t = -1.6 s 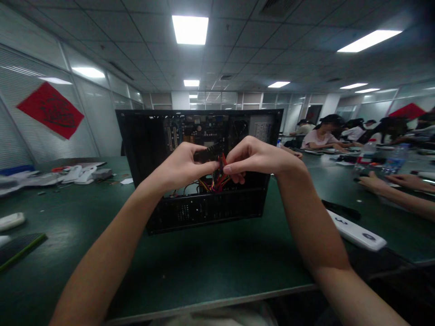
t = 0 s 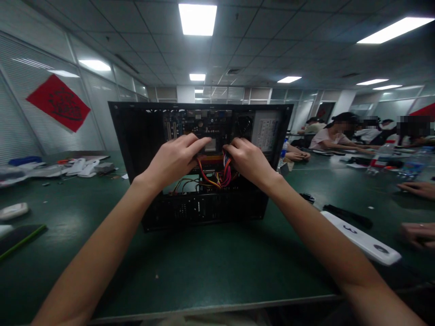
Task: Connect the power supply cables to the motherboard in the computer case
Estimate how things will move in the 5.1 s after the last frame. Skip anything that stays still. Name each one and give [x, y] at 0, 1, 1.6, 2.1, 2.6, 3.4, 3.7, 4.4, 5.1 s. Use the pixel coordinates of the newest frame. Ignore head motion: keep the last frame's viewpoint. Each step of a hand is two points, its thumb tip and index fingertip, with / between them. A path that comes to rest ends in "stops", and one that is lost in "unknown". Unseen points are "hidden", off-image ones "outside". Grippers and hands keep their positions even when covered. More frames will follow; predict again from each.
multicolored power cable bundle with black connector: [215, 169] [208, 172] [209, 176] stops
right hand: [232, 152]/[224, 151] [217, 162]/[215, 162] [216, 171]/[216, 171] [216, 174]/[215, 173] [214, 174]/[214, 173] [213, 174]/[210, 173] stops

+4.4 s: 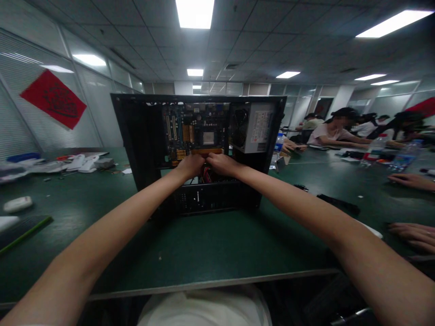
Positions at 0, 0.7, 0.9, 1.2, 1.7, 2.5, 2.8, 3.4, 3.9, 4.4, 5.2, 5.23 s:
right hand: [210, 164]/[208, 163] [210, 163]/[209, 164] [210, 165]/[208, 162] [216, 165]/[212, 167] [218, 164]/[215, 169] [219, 165]/[215, 169] [218, 164]/[215, 169] [217, 165]/[212, 166] stops

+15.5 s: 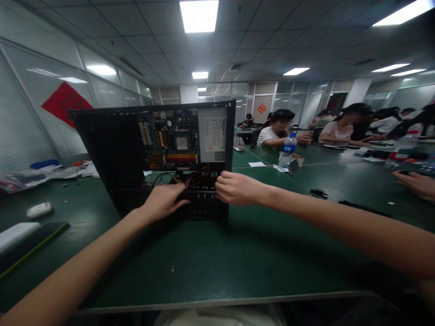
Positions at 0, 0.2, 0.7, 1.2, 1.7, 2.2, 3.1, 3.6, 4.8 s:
black computer case: [163, 165] [173, 164] [188, 163] stops
multicolored power cable bundle with black connector: [194, 178] [194, 178] [194, 178] [194, 178] [211, 173] [206, 181] [211, 181] [214, 180] [201, 160]
left hand: [187, 200]/[182, 194] [201, 200]/[197, 192] [219, 195]/[214, 190] [222, 195]/[216, 189] [207, 184]/[205, 188] [205, 187]/[204, 189] [199, 188]/[203, 189] [204, 182]/[205, 184] [203, 134]/[200, 141]
right hand: [216, 195]/[222, 194] [233, 189]/[238, 191] [245, 184]/[255, 190] [231, 177]/[241, 180] [213, 184]/[216, 191] [214, 182]/[217, 188] [222, 192]/[222, 186] [220, 195]/[221, 192] [212, 182]/[203, 165]

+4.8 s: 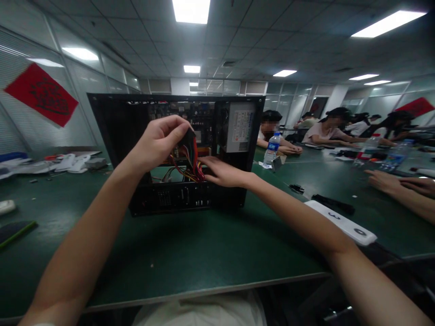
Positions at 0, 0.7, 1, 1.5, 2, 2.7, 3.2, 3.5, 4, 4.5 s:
multicolored power cable bundle with black connector: [191, 151] [198, 163] [198, 163] [209, 163] [213, 168] [212, 169] stops
left hand: [193, 125]/[191, 134] [199, 145]/[201, 146] [194, 184]/[208, 151] [199, 193]/[217, 151] [201, 177]/[219, 149] [199, 176]/[219, 152] [206, 184]/[215, 163] [211, 190]/[219, 162] [210, 189]/[217, 160] [208, 185]/[218, 163]
right hand: [202, 178]/[193, 160] [204, 193]/[217, 193] [209, 172]/[212, 178] [205, 179]/[209, 175] [205, 170]/[216, 180] [203, 171]/[206, 177] [199, 185]/[203, 184] [204, 187]/[208, 187] stops

